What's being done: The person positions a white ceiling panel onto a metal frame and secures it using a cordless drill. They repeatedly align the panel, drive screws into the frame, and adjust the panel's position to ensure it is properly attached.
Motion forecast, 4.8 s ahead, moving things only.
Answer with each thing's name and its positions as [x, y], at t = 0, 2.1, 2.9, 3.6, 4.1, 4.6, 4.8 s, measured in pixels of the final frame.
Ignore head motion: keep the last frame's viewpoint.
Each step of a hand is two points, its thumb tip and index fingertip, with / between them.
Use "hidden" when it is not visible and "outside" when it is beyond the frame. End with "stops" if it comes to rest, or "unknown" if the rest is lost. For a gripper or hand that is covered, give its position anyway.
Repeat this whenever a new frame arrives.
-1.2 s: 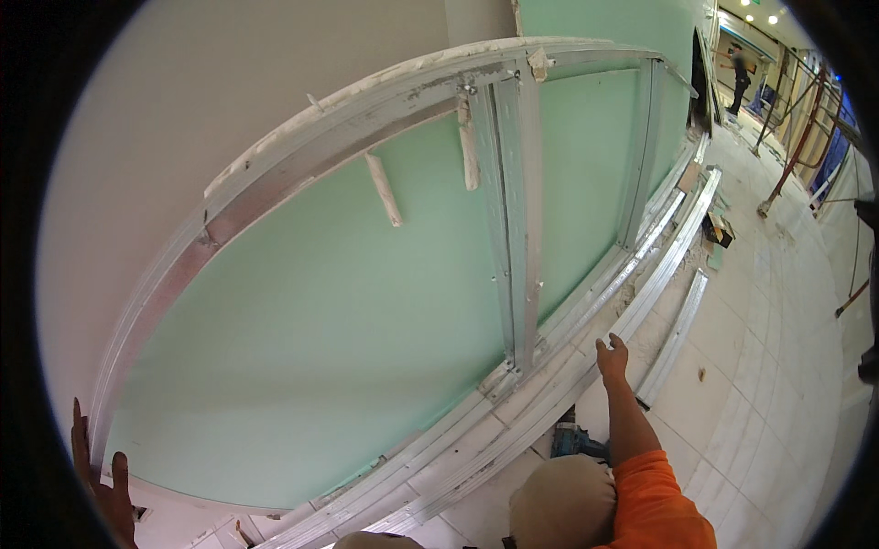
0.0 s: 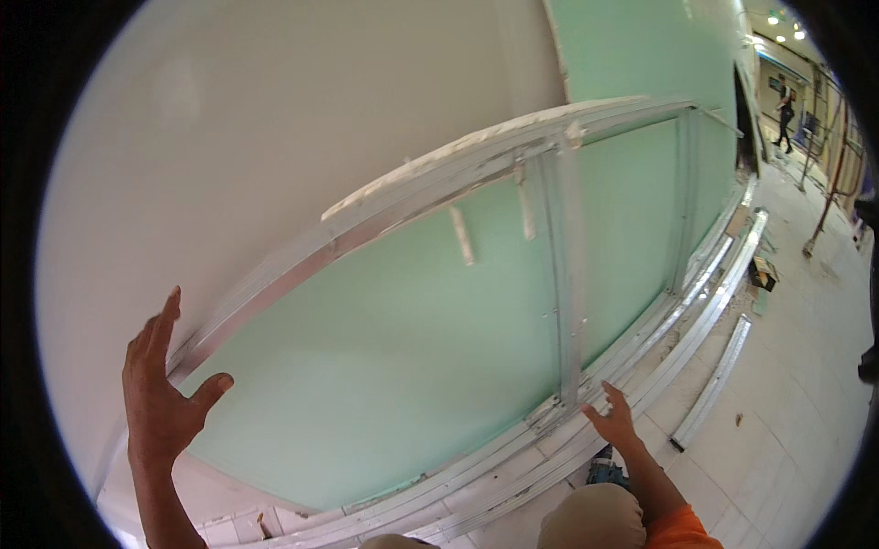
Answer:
blue cordless drill: [604, 469] [610, 474] [642, 456] [689, 186] [647, 304] [649, 276] [653, 241]
silver metal stud frame: [567, 268] [567, 268] [490, 302] [473, 304] [451, 301] [439, 303] [442, 305]
right hand: [585, 409]/[605, 383] [616, 494]/[631, 465] [634, 472]/[647, 461] [761, 183]/[658, 128] [625, 313]/[619, 255] [598, 315]/[603, 274] [638, 257]/[595, 229]

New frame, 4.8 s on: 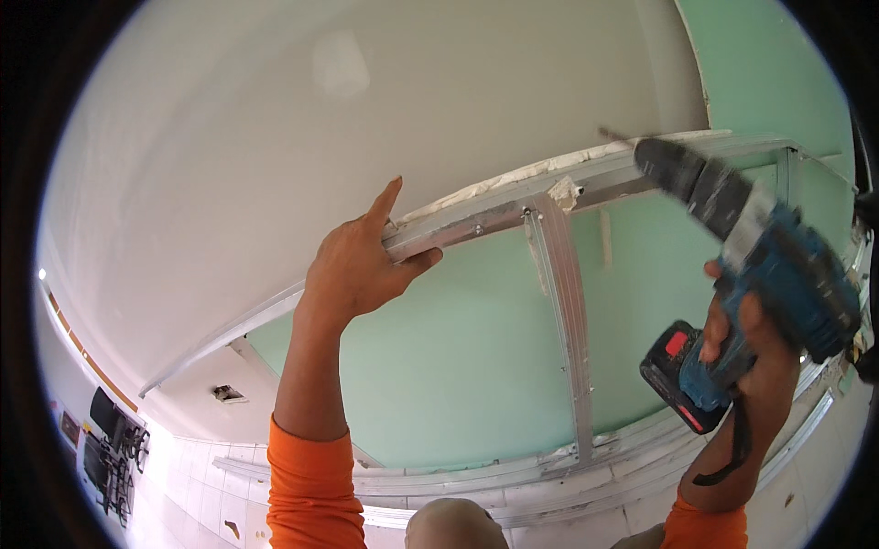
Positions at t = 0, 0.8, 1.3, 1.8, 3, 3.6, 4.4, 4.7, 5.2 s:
blue cordless drill: [762, 274] [647, 334] [622, 303] [618, 296] [615, 303] [614, 306] [624, 296] [617, 298] [613, 324]
silver metal stud frame: [566, 309] [540, 289] [497, 285] [498, 283] [500, 313] [500, 314] [505, 305] [503, 309] [504, 335]
left hand: [433, 257]/[391, 184] [384, 188]/[369, 182] [391, 199]/[377, 225] [393, 201]/[381, 224] [366, 236]/[364, 247] [363, 238]/[360, 249] [368, 229]/[365, 240] [372, 236]/[364, 246] [366, 269]/[359, 272]
right hand: [752, 295]/[722, 263] [661, 343]/[612, 334] [635, 305]/[594, 312] [632, 299]/[598, 307] [633, 298]/[602, 321] [631, 302]/[598, 322] [644, 292]/[607, 312] [635, 295]/[598, 317] [631, 316]/[597, 341]

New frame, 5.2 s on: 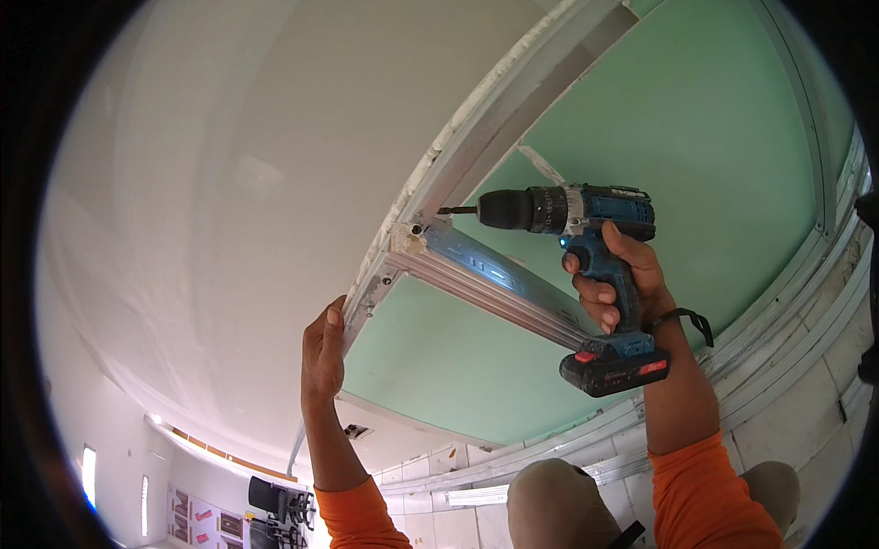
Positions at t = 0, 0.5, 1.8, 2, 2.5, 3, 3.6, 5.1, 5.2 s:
blue cordless drill: [591, 236] [595, 243] [606, 248] [601, 240] [598, 240] [600, 239] [601, 250] [621, 244] [630, 242]
right hand: [611, 217]/[578, 264] [618, 227]/[582, 273] [636, 231]/[581, 280] [631, 221]/[581, 272] [627, 222]/[583, 272] [627, 220]/[585, 272] [630, 229]/[587, 282] [651, 230]/[600, 275] [661, 228]/[607, 269]

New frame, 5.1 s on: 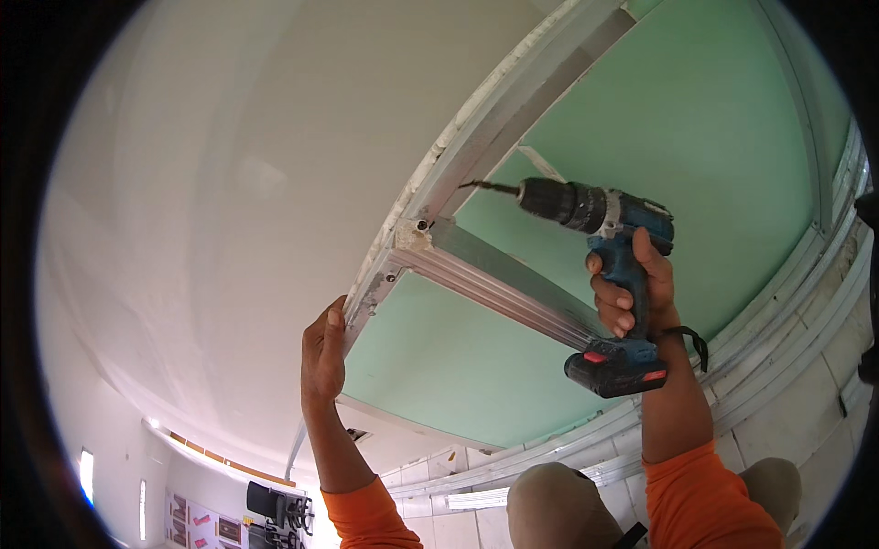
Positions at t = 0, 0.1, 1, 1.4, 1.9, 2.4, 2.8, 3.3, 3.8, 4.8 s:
blue cordless drill: [614, 239] [622, 237] [624, 251] [631, 274] [618, 268] [603, 271] [601, 268] [599, 266] [598, 262] [593, 254]
left hand: [334, 305]/[354, 298] [334, 304]/[353, 299] [333, 295]/[355, 292] [331, 299]/[349, 294] [323, 292]/[355, 303] [332, 294]/[349, 288] [335, 292]/[350, 288] [339, 290]/[356, 287] [339, 286]/[355, 284] [342, 282]/[358, 280]
right hand: [642, 225]/[595, 268] [651, 223]/[601, 262] [596, 265]/[586, 273] [617, 298]/[604, 281] [636, 268]/[590, 265] [625, 259]/[576, 298] [621, 255]/[574, 293] [623, 249]/[575, 291] [622, 246]/[572, 292] [617, 231]/[578, 280]

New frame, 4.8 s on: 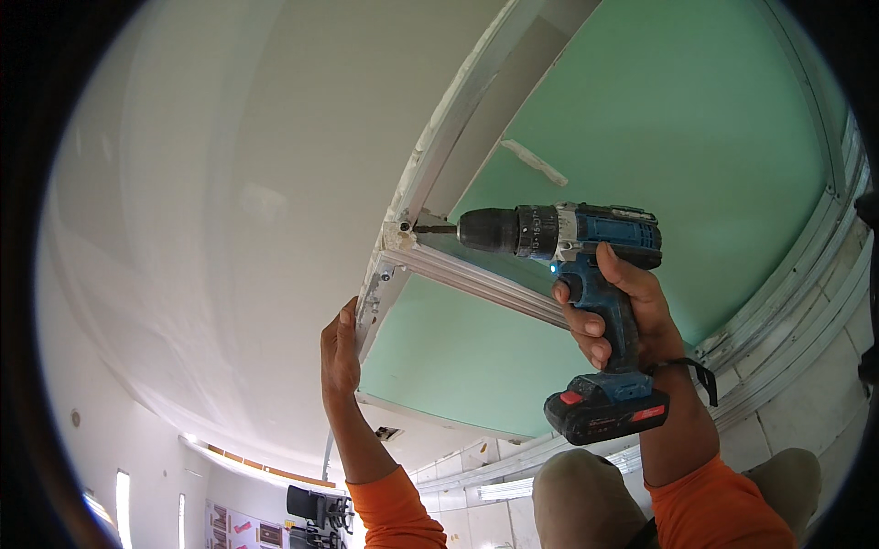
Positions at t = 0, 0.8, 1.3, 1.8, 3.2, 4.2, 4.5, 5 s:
blue cordless drill: [585, 264] [597, 261] [603, 259] [604, 256] [613, 255] [532, 303] [506, 319] [510, 281]
silver metal stud frame: [494, 284] [501, 280] [505, 276] [515, 271] [527, 208] [527, 208] [527, 208] [536, 227]
left hand: [343, 306]/[363, 298] [346, 304]/[365, 297] [348, 301]/[367, 293] [352, 297]/[373, 290] [400, 257]/[412, 241] [337, 312]/[330, 292] [328, 232]/[328, 230] [345, 237]/[355, 239]
right hand: [610, 236]/[570, 292] [623, 233]/[580, 292] [628, 234]/[585, 288] [632, 232]/[588, 284] [659, 252]/[590, 281] [557, 329]/[506, 319] [537, 316]/[487, 335] [542, 278]/[493, 292]

